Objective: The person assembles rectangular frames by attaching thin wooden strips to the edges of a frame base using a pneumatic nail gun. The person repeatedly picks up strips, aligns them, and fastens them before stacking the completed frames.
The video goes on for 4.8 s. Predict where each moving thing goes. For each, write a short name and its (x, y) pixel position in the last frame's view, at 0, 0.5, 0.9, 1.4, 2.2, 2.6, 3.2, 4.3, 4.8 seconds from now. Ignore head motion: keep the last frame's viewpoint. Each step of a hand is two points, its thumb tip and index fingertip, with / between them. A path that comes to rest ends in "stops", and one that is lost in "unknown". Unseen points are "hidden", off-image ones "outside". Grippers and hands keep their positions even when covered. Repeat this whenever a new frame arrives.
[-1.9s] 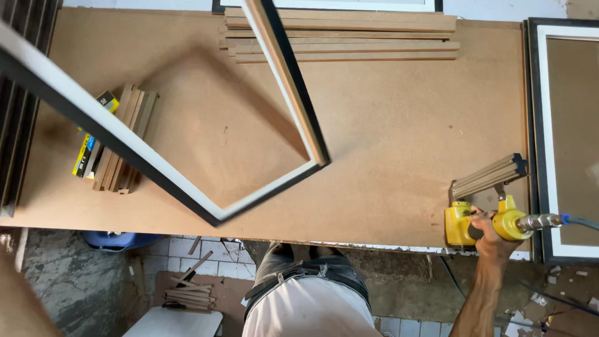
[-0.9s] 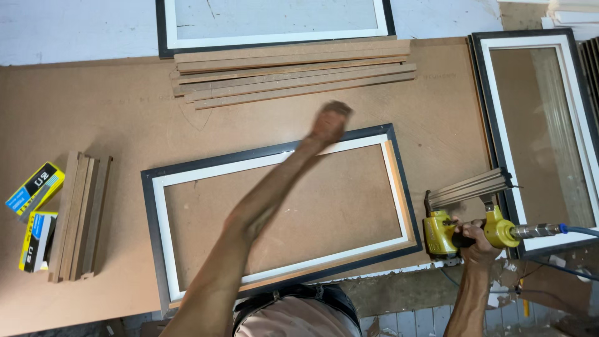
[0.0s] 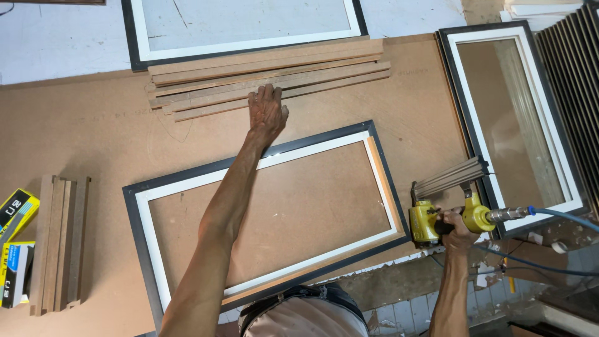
yellow pneumatic nail gun: (449, 210) (445, 211) (445, 210) (447, 212) (444, 208) (449, 213) (443, 203) (375, 174) (318, 179)
long thin wooden strip: (283, 95) (280, 116) (259, 155) (266, 163) (259, 160) (253, 163) (254, 166) (245, 170) (247, 163)
left hand: (286, 109)/(280, 93) (276, 115)/(277, 110) (256, 158)/(258, 151) (257, 168)/(259, 159) (243, 163)/(248, 157) (280, 164)/(280, 151) (310, 151)/(311, 146) (315, 150)/(315, 147) (254, 165)/(254, 160)
right hand: (450, 214)/(458, 210) (446, 210)/(452, 210) (444, 211)/(450, 211) (445, 214)/(453, 211) (446, 203)/(446, 204) (448, 217)/(456, 214) (442, 213)/(447, 220) (372, 184)/(377, 177) (315, 190)/(321, 182)

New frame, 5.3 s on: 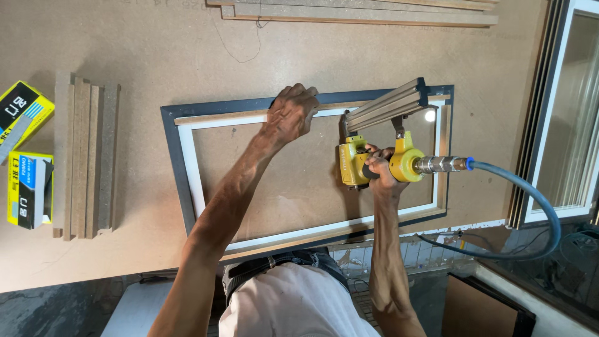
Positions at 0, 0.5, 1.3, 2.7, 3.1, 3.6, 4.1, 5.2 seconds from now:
yellow pneumatic nail gun: (382, 148) (302, 149) (325, 155) (332, 133) (334, 132) (336, 131) (336, 126) (269, 97)
long thin wooden strip: (309, 109) (330, 104) (359, 105) (351, 77) stops
short thin wooden strip: hidden hidden hidden (123, 157) (196, 152) (203, 146) (211, 146) (220, 144)
left hand: (314, 105)/(315, 107) (224, 118)/(230, 110) (259, 104)/(270, 91) (134, 147)/(112, 140) (206, 141)/(195, 133) (207, 138)/(196, 126) (215, 136)/(201, 122) (219, 131)/(216, 126)
right hand: (376, 159)/(387, 152) (297, 165)/(306, 154) (322, 171)/(333, 158) (335, 139)/(339, 137) (336, 140)/(339, 135) (339, 139)/(342, 133) (340, 142)/(343, 135) (283, 112)/(288, 110)

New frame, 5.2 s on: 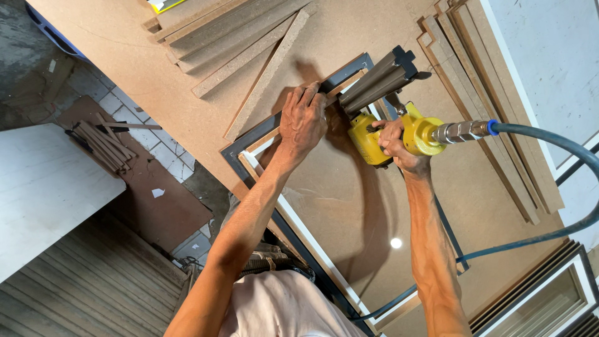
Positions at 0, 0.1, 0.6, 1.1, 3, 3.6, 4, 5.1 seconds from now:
black and white glazed frame: (346, 197) (346, 197) (346, 197) (346, 197) (346, 197) (346, 197) (346, 197) (381, 180)
yellow pneumatic nail gun: (391, 122) (389, 125) (327, 161) (327, 160) outside outside outside outside
long thin wooden strip: (414, 170) (414, 170) (414, 170) (414, 170) (414, 170) (414, 170) (414, 170) (429, 146)
short thin wooden strip: (309, 112) (309, 112) (301, 110) (301, 111) hidden hidden hidden (331, 52)
left hand: (320, 104)/(321, 98) (320, 102)/(321, 95) (271, 144)/(269, 128) (272, 137)/(273, 126) unknown
right hand: (387, 140)/(395, 143) (385, 144)/(393, 147) (331, 178)/(336, 185) (334, 175)/(339, 175) (416, 325)/(423, 328) (417, 324)/(421, 325) (409, 320)/(413, 321) outside

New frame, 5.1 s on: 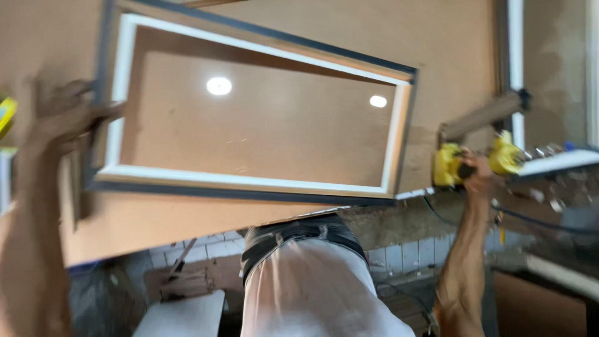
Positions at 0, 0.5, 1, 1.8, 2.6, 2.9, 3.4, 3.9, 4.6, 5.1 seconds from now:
black and white glazed frame: (257, 108) (207, 123) (214, 148) (149, 144) outside outside outside hidden hidden hidden
yellow pneumatic nail gun: (475, 152) (466, 166) (439, 137) stops
long thin wooden strip: (271, 39) (234, 25) (218, 58) outside outside outside outside hidden hidden hidden
short thin wooden strip: (108, 94) (31, 72) (56, 127) outside outside outside outside hidden hidden hidden
short thin wooden strip: hidden hidden hidden (52, 168) (52, 168) (52, 168) (52, 168) (59, 139) hidden hidden
left hand: (118, 104)/(108, 88) (85, 111)/(74, 105) (63, 137)/(59, 133) (19, 289)/outside outside outside outside (86, 155)/(81, 152) (290, 133)/(291, 126) (346, 149)/(351, 142)
right hand: (476, 149)/(487, 142) (470, 167)/(472, 171) (421, 186)/(418, 184) (302, 100)/(287, 93) outside outside outside (268, 13)/(276, 1) (508, 160)/(523, 170) (515, 165)/(516, 173)

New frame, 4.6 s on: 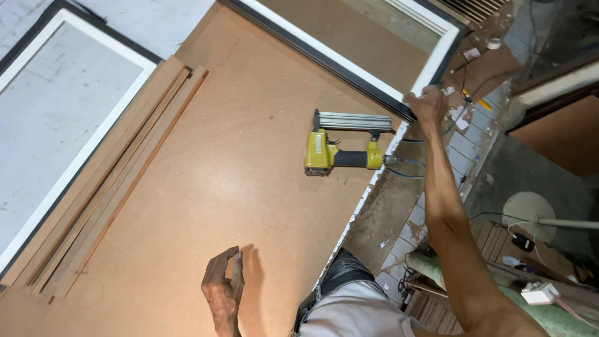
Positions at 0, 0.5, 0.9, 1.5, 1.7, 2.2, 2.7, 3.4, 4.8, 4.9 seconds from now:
yellow pneumatic nail gun: (344, 147) (344, 147) (344, 147) (344, 147) (344, 147) (344, 147) (344, 147) (356, 127) stops
black and white glazed frame: (360, 33) (360, 33) (366, 57) (386, 80) (322, 95) (190, 334) (225, 280) (239, 260) (223, 271) (223, 271)
long thin wooden strip: hidden hidden hidden hidden hidden hidden (95, 230) (95, 230) (183, 181) (179, 183)
left hand: (237, 254)/(233, 248) (283, 226)/(280, 217) (293, 96)/(283, 84) (269, 56)/(250, 66) (179, 150)/(169, 162) outside outside outside (103, 245)/(80, 266) (97, 244)/(79, 264)
right hand: (403, 93)/(420, 89) (410, 92)/(417, 96) (438, 136)/(440, 133) (478, 157)/(482, 140) (450, 128)/(445, 121) (307, 196)/(304, 186) (361, 132)/(350, 137) (371, 122)/(370, 111) (364, 113)/(369, 106) (364, 113)/(369, 106)

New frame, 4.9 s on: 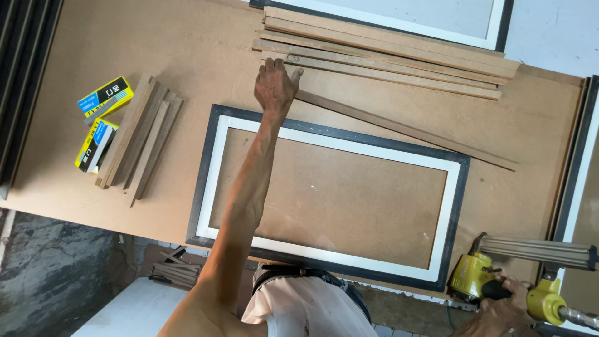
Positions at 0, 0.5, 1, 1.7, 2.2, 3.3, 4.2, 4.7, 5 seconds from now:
yellow pneumatic nail gun: (513, 278) (513, 281) (511, 277) (512, 282) (515, 284) (517, 284) (506, 253) (469, 207) (469, 211)
long thin wooden strip: (395, 128) (404, 126) (404, 126) (404, 126) (395, 131) (337, 147) (332, 147) (324, 148) (325, 148)
left hand: (301, 71)/(281, 64) (269, 46)/(276, 51) (18, 179)/(13, 172) (261, 218)/(261, 219) (394, 134)/(396, 128) (352, 155)/(356, 146) (385, 159)/(390, 154) (390, 162)/(393, 159) (390, 159)/(394, 157)
right hand: (513, 277)/(524, 281) (512, 279)/(524, 283) (517, 270)/(529, 275) (500, 278)/(512, 282) (502, 283)/(508, 287) (504, 282)/(509, 288) (486, 263)/(494, 268) (459, 220)/(466, 220) (460, 224)/(467, 223)

